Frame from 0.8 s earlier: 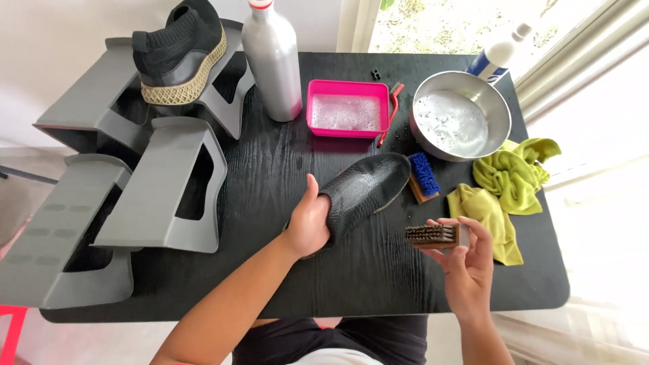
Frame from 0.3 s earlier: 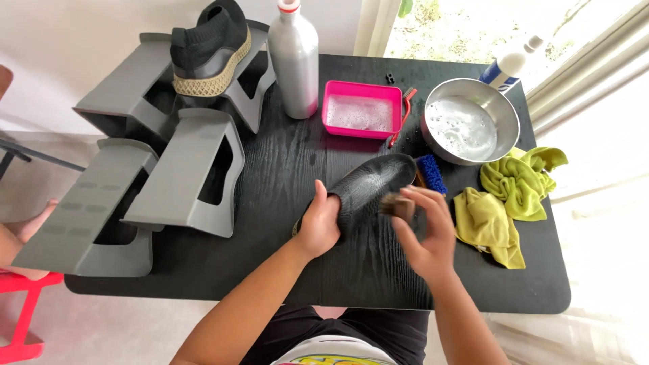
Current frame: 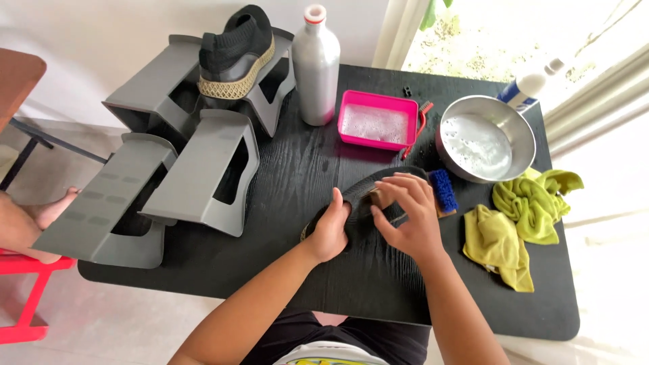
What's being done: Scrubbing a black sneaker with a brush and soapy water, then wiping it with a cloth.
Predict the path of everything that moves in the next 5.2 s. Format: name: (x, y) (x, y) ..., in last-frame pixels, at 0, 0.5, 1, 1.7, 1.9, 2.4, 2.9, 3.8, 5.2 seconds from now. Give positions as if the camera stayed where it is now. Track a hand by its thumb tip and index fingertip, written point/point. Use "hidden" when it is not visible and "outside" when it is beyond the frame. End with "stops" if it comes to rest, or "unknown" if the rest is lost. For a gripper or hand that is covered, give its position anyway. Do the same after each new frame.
wooden brush with dark bristles: (380, 197) (397, 191) (380, 193) (385, 192) (393, 196) (385, 202) (393, 199) (390, 202) (374, 200)
right hand: (370, 206)/(375, 185) (385, 200)/(395, 181) (368, 201)/(373, 186) (372, 201)/(380, 182) (380, 208)/(390, 188) (372, 213)/(380, 194) (379, 209)/(391, 192) (375, 204)/(378, 197) (365, 209)/(366, 195)

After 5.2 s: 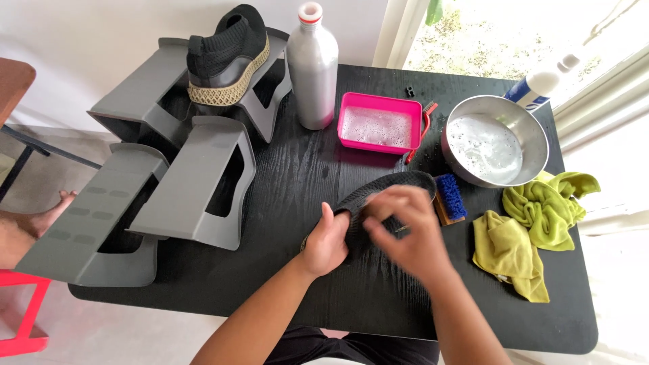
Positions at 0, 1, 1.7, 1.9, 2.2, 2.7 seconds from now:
black knit sneaker: (361, 206) (372, 198) (366, 203) (364, 205) (370, 209) (385, 207)
wooden brush with dark bristles: (377, 212) (370, 220) (383, 214) (380, 209) (405, 191) (449, 229)
left hand: (322, 197)/(380, 196) (320, 201)/(355, 230) (318, 190)/(382, 198) stops
right hand: (367, 222)/(369, 207) (353, 238)/(355, 222) (372, 226)/(370, 211) (372, 216)/(376, 200) (395, 202)/(401, 177) (461, 242)/(471, 224)

